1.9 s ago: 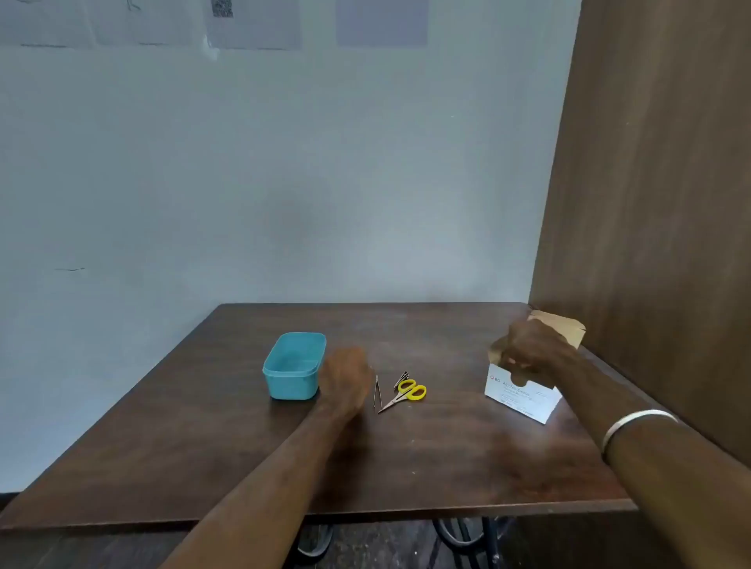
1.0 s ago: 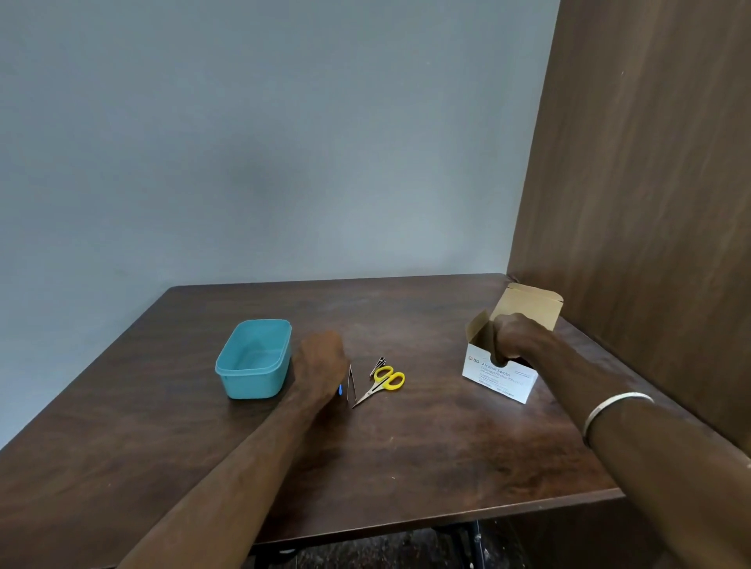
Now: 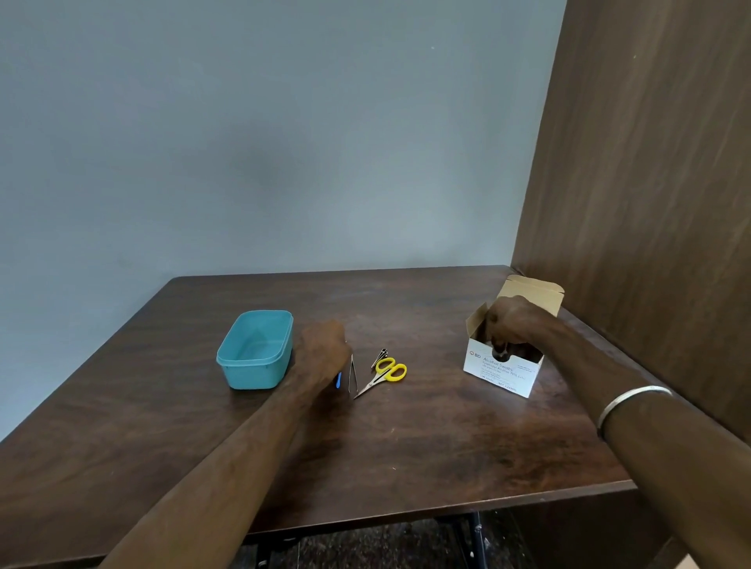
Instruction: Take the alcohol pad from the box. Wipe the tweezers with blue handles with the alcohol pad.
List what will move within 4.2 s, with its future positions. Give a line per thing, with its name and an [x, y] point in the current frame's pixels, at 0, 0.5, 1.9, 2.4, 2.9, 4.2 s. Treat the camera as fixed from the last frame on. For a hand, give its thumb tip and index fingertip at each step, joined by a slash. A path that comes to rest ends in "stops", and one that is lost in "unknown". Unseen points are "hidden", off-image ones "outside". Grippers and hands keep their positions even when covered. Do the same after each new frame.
white alcohol pad: hidden hidden hidden hidden [438, 282] [365, 309]
metal nail file with blue handle: hidden [334, 372] hidden [337, 362] [336, 350] [365, 312]
left hand: [339, 344]/[334, 345] [334, 352]/[332, 355] [344, 371]/[330, 361] [331, 365]/[324, 373] [329, 351]/[323, 355] [347, 300]/[359, 302]
right hand: [500, 343]/[494, 344] [506, 345]/[497, 341] [511, 341]/[505, 348] [506, 312]/[490, 321] [439, 289]/[426, 289] [363, 311]/[362, 306]

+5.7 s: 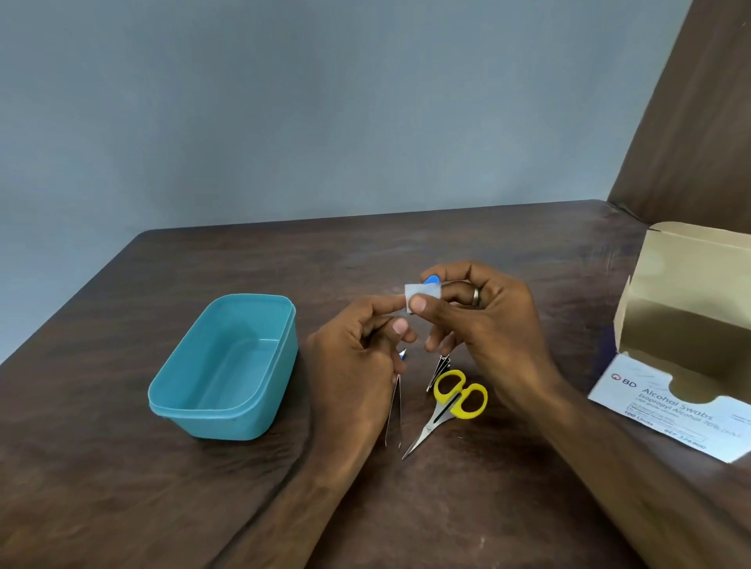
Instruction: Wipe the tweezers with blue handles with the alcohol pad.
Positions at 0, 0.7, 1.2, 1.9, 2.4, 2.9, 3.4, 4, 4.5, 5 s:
white alcohol pad: [421, 296] [435, 280] [422, 303] [442, 283] [432, 288] [446, 282] [450, 298] [429, 317] stops
metal nail file with blue handle: [419, 296] [409, 309] [409, 302] [416, 316] [417, 309] [419, 309] [422, 318] [409, 316] [409, 318] [402, 307]
left hand: [396, 320]/[407, 297] [392, 316]/[407, 294] [389, 319]/[406, 305] [406, 318]/[427, 305] [405, 314]/[422, 301] [410, 314]/[427, 320] [402, 312]/[417, 313] [396, 318]/[404, 311] [392, 315]/[401, 306] [391, 294]/[381, 289]
right hand: [416, 298]/[425, 281] [430, 282]/[426, 278] [415, 308]/[419, 269] [432, 291]/[431, 283] [428, 294]/[427, 277] [441, 288]/[423, 280] [450, 307]/[430, 321] [431, 325]/[421, 319] [426, 321]/[416, 317] [424, 320]/[419, 312]

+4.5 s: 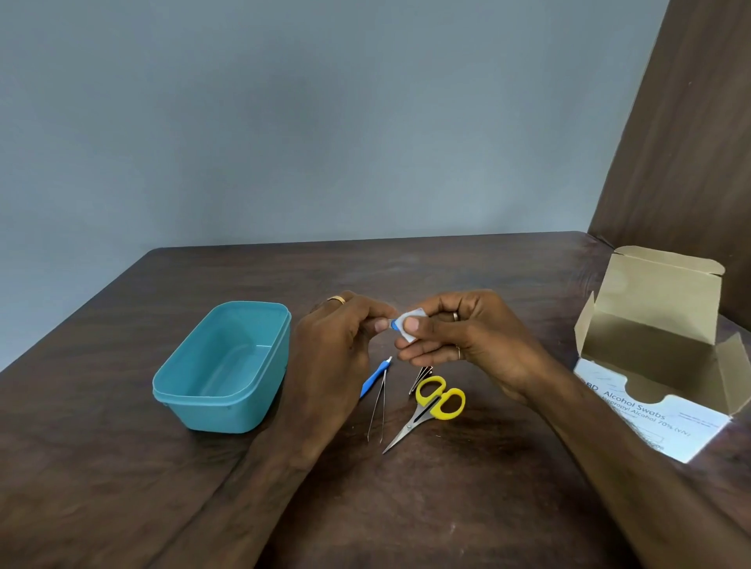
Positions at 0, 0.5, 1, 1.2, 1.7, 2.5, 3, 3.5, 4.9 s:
white alcohol pad: [410, 324] [408, 321] [417, 330] [412, 329] [405, 321] [405, 340] [425, 297] [410, 297] [406, 304]
metal nail file with blue handle: [393, 324] [385, 311] [391, 315] [391, 314] [392, 312] [378, 306] [388, 321] stops
left hand: [378, 321]/[386, 313] [376, 300]/[367, 295] [381, 302]/[378, 295] [383, 304]/[383, 297] [385, 305]/[387, 287] [368, 298]/[368, 277] [392, 313]/[395, 298] [391, 311]/[392, 298] [389, 319]/[389, 302]
right hand: [407, 325]/[399, 324] [404, 321]/[401, 316] [414, 335]/[401, 326] [412, 333]/[405, 329] [407, 330]/[403, 322] [403, 342]/[393, 313] [426, 293]/[424, 283] [426, 315]/[405, 299] [413, 302]/[405, 302]

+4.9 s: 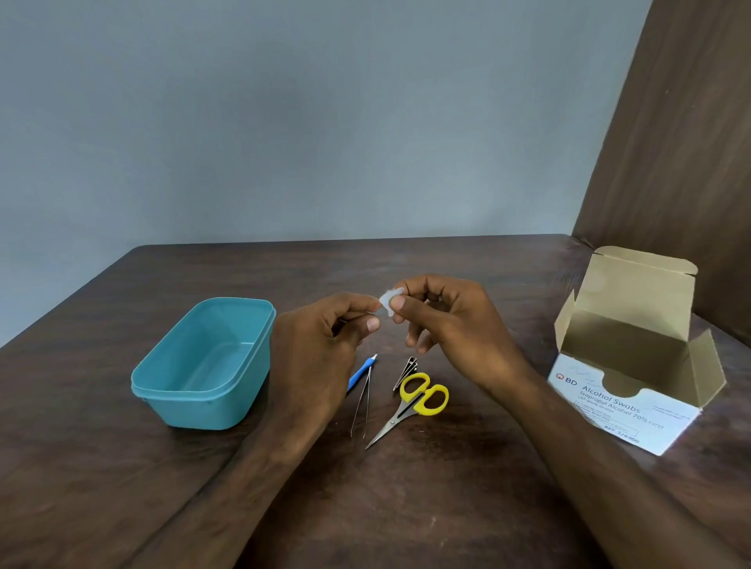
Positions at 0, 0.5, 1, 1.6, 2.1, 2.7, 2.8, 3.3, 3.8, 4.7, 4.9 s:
white alcohol pad: [391, 300] [401, 301] [431, 275] [386, 309] [405, 287] [413, 282] [411, 283] [387, 307] [401, 290] [398, 297] [384, 306]
metal nail file with blue handle: [375, 312] [381, 315] [375, 306] [384, 312] [391, 318] [398, 318] [396, 319] [385, 313] [390, 311] [371, 308] [371, 311]
left hand: [373, 315]/[374, 298] [373, 317]/[379, 305] [364, 323]/[369, 305] [376, 328]/[384, 305] [380, 337]/[390, 313] [377, 329]/[395, 318] [384, 331]/[393, 314] [374, 329]/[388, 308] [378, 332]/[390, 307] [381, 310]/[373, 312] [381, 309]/[363, 307]
right hand: [398, 299]/[389, 298] [389, 302]/[389, 301] [428, 276]/[424, 271] [387, 311]/[395, 303] [405, 290]/[412, 285] [415, 286]/[423, 280] [414, 287]/[421, 280] [390, 310]/[396, 302] [404, 293]/[408, 288] [402, 295]/[400, 286] [391, 308]/[383, 304]

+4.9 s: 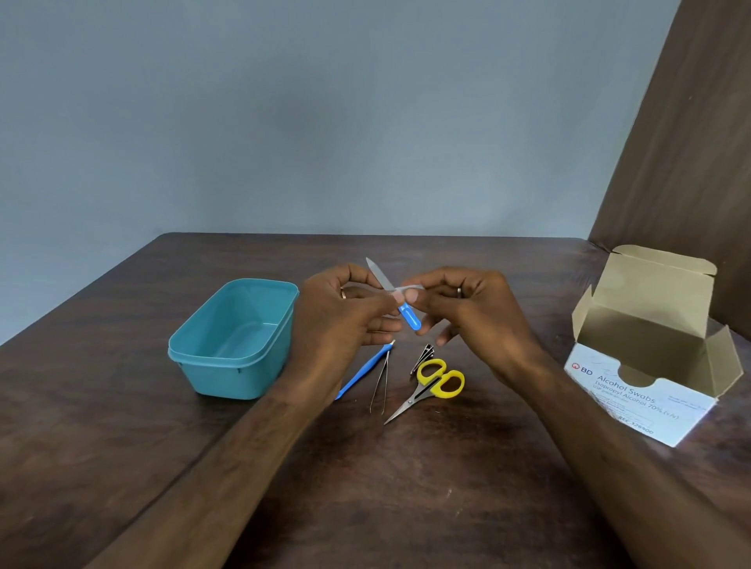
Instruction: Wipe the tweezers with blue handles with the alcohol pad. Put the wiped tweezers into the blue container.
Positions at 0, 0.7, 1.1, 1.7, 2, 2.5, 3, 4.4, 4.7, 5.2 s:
white alcohol pad: [406, 291] [402, 324] [400, 317] [432, 285] [438, 263] [428, 270] [420, 282] [434, 291] stops
metal nail file with blue handle: [394, 294] [396, 301] [391, 297] [403, 276] [422, 294] [420, 291] [410, 300] hidden hidden hidden
left hand: [404, 292]/[386, 290] [397, 280]/[393, 287] [383, 268]/[377, 277] [379, 272]/[376, 276] [417, 313]/[415, 310] [416, 316]/[417, 313] [413, 302]/[410, 307] [265, 322]/[258, 322] [262, 320]/[254, 321] [344, 297]/[334, 307]
right hand: [413, 293]/[405, 289] [398, 312]/[395, 305] [399, 307]/[397, 304] [432, 272]/[424, 281] [440, 261]/[428, 261] [430, 265]/[422, 266] [425, 274]/[417, 274] [435, 299]/[441, 287] [435, 290]/[440, 286] [432, 288]/[442, 274]

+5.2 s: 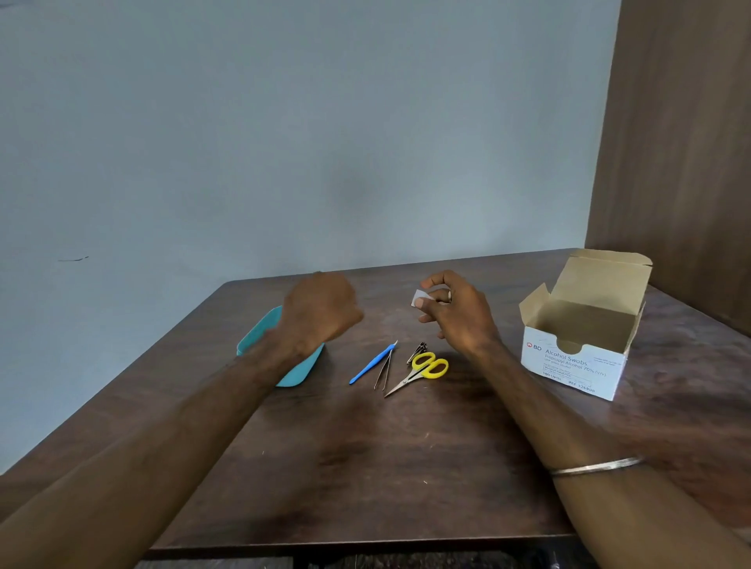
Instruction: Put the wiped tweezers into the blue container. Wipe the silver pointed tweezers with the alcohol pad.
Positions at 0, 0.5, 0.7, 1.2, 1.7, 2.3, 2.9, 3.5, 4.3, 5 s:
white alcohol pad: [420, 298] [420, 296] [424, 296] [420, 296] [403, 290] [408, 297] [413, 300] [411, 291] [403, 295] [411, 286]
slim blue cuticle tool with metal tip: [373, 364] [371, 363] [385, 341] [388, 305] [385, 306] [385, 311] [392, 318] [390, 312] stops
left hand: [351, 309]/[345, 317] [380, 357]/[371, 354] [381, 348]/[370, 351] [389, 311]/[389, 297] [389, 311]/[388, 294] [390, 313]/[396, 300] [398, 322]/[400, 306] [395, 319]/[396, 302] [395, 316]/[399, 300] [389, 316]/[398, 320]
right hand: [418, 298]/[425, 287] [417, 297]/[423, 290] [422, 295]/[423, 295] [423, 288]/[422, 293] [414, 302]/[403, 287] [412, 299]/[407, 298] [417, 299]/[410, 302] [415, 294]/[410, 290] [406, 296]/[401, 299] [408, 288]/[400, 293]

